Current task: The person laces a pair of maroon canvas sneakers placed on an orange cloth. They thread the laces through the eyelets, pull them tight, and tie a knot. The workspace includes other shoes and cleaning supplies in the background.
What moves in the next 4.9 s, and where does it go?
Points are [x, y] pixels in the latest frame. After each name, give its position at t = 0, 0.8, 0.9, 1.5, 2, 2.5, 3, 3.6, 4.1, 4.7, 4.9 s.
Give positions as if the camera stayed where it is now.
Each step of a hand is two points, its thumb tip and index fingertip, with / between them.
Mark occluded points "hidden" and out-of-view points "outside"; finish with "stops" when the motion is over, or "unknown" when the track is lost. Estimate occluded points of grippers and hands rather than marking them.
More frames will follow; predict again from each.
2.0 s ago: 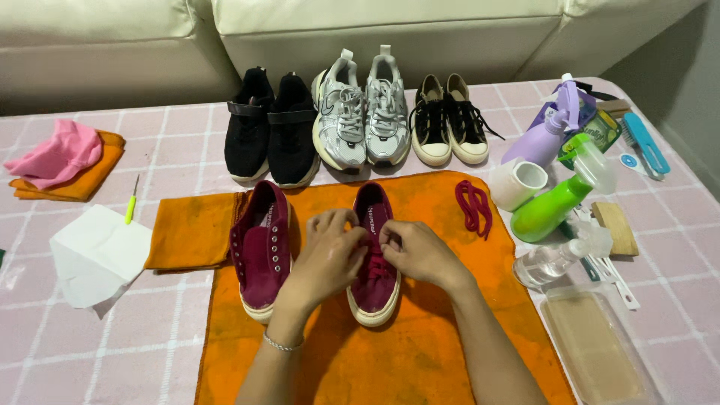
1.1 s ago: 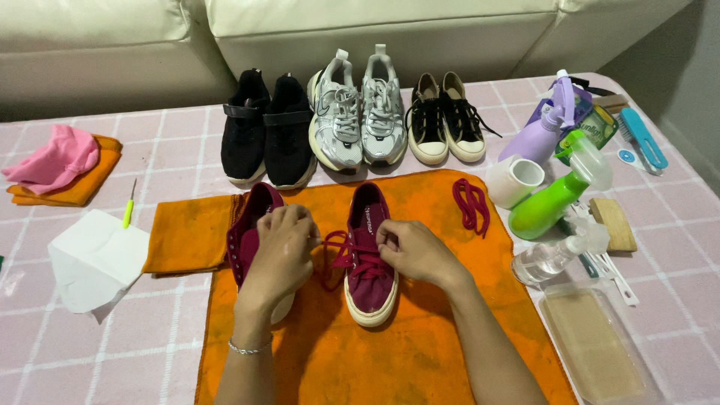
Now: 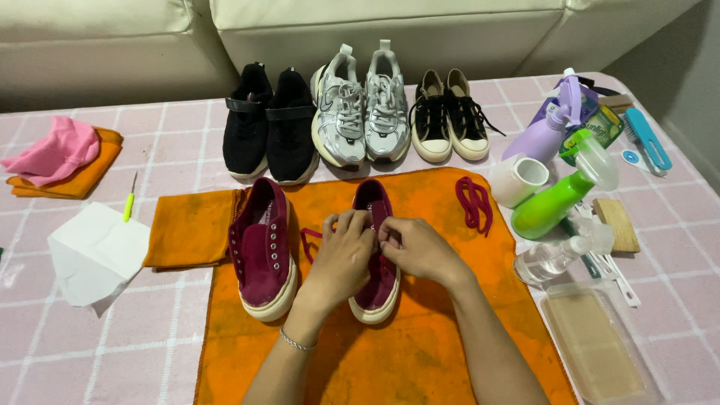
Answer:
left hand: [365, 251]/[366, 253] [341, 252]/[338, 255] [355, 259]/[343, 270] [359, 258]/[346, 271] [358, 263]/[347, 271] [354, 257]/[345, 271] [355, 258]/[343, 276] stops
right hand: [382, 249]/[385, 248] [380, 250]/[378, 243] [376, 252]/[373, 242] [364, 260]/[365, 255] [398, 250]/[404, 249] [361, 258]/[360, 253] [387, 244]/[390, 243] [402, 233]/[401, 226] [366, 254]/[362, 256] [423, 232]/[428, 234] [419, 233]/[423, 235]

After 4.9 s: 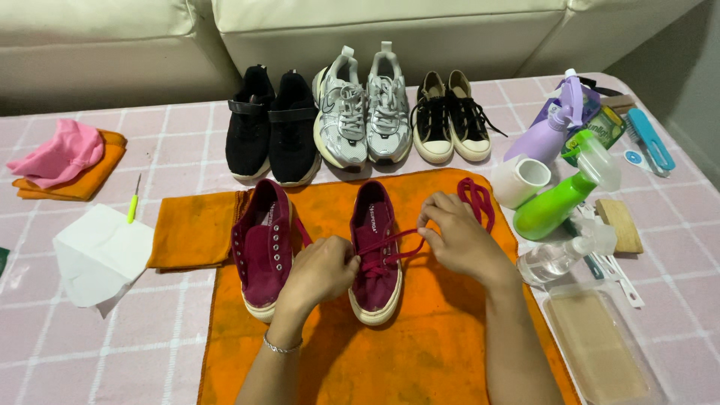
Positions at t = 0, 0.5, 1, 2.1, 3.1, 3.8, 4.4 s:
red shoelace: [385, 254] [366, 264] [377, 261] [366, 266] [379, 266] stops
left hand: [354, 260]/[345, 277] [354, 259]/[347, 276] [354, 259]/[346, 276] [353, 259]/[348, 274] [354, 260]/[349, 275] [373, 263]/[368, 262] [348, 284]/[355, 269]
right hand: [421, 233]/[425, 236] [363, 255]/[362, 250] [398, 242]/[398, 239] [366, 253]/[364, 252] [411, 231]/[406, 223] [385, 264]/[375, 248] [386, 264]/[381, 258]

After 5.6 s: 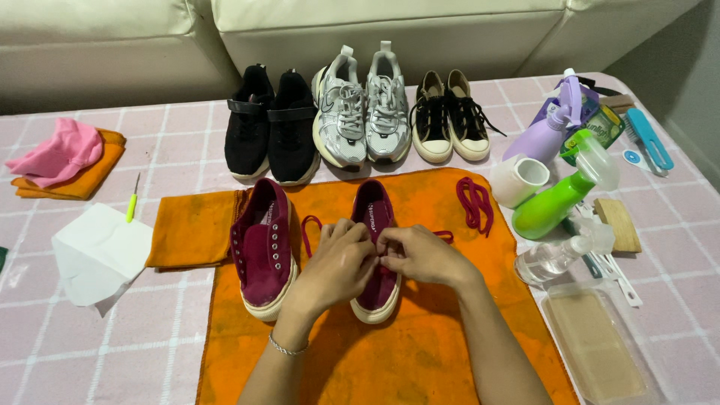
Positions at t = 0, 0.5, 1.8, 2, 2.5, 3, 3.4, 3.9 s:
red shoelace: [378, 263] [353, 262] [363, 265] [345, 261] [378, 264] [390, 262] [406, 252] [389, 267]
left hand: [373, 263]/[365, 269] [329, 261]/[322, 266] [338, 265]/[348, 258] [305, 258]/[308, 254] [372, 264]/[367, 257] [373, 260]/[367, 260] stops
right hand: [385, 262]/[379, 256] [386, 263]/[385, 258] [387, 265]/[386, 260] [387, 263]/[385, 259] [387, 264]/[386, 259] [402, 271]/[393, 239] [459, 209]/[463, 185] [406, 229]/[394, 215]

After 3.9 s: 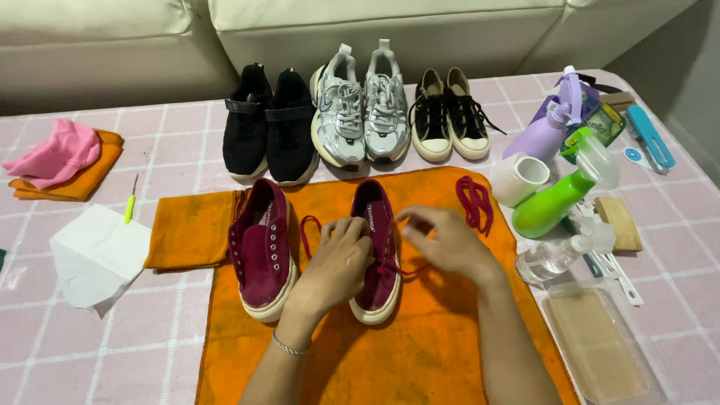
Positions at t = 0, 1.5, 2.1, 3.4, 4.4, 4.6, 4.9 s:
red shoelace: [388, 267] [378, 264] [348, 262] [353, 263] [371, 266] [350, 265] [341, 265]
left hand: [370, 260]/[363, 262] [369, 263]/[369, 264] [311, 255]/[310, 256] [329, 259]/[329, 254] [364, 259]/[364, 256] [321, 254]/[323, 253] [301, 247]/[298, 241]
right hand: [405, 229]/[393, 214] [387, 261]/[377, 246] [383, 261]/[384, 254] stops

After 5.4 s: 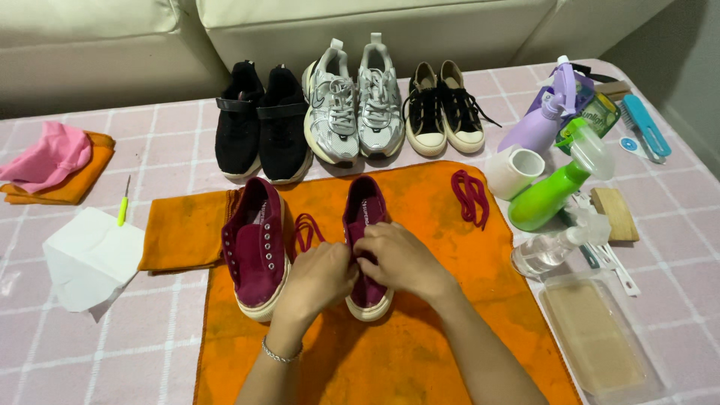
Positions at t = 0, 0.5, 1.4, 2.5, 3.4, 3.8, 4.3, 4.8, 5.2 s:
red shoelace: [359, 262] [358, 263] [357, 264] [382, 254] [357, 264] [378, 257] [368, 260] [359, 265] [381, 259]
left hand: [353, 274]/[340, 273] [343, 271]/[334, 280] [343, 268]/[334, 280] [346, 266]/[335, 282] [335, 272]/[334, 281] [342, 266]/[333, 280] stops
right hand: [360, 264]/[357, 254] [359, 265]/[360, 261] [358, 267]/[356, 259] [431, 233]/[435, 235] [357, 263]/[358, 261] [418, 236]/[422, 240] [374, 239]/[376, 232] [356, 262]/[357, 259] [410, 243]/[413, 244]

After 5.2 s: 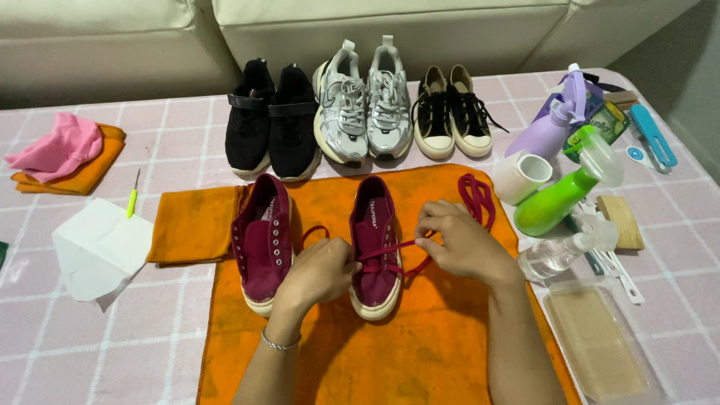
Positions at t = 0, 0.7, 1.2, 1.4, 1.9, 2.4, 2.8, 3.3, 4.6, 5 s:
red shoelace: [388, 259] [364, 266] [373, 264] [394, 268] [407, 270] [379, 268] [378, 268] [376, 268] [377, 267] [359, 266]
left hand: [350, 267]/[341, 280] [346, 268]/[339, 281] [348, 266]/[341, 280] [348, 265]/[341, 281] [353, 266]/[345, 279] [370, 270]/[368, 269] [370, 273]/[369, 270] [360, 273]/[361, 265] [363, 272]/[366, 268] [334, 266]/[331, 267]
right hand: [417, 243]/[420, 245] [365, 268]/[363, 258] [379, 253]/[379, 252] [419, 235]/[424, 238] [438, 234]/[437, 231] [390, 269]/[383, 264] [383, 270]/[396, 270] stops

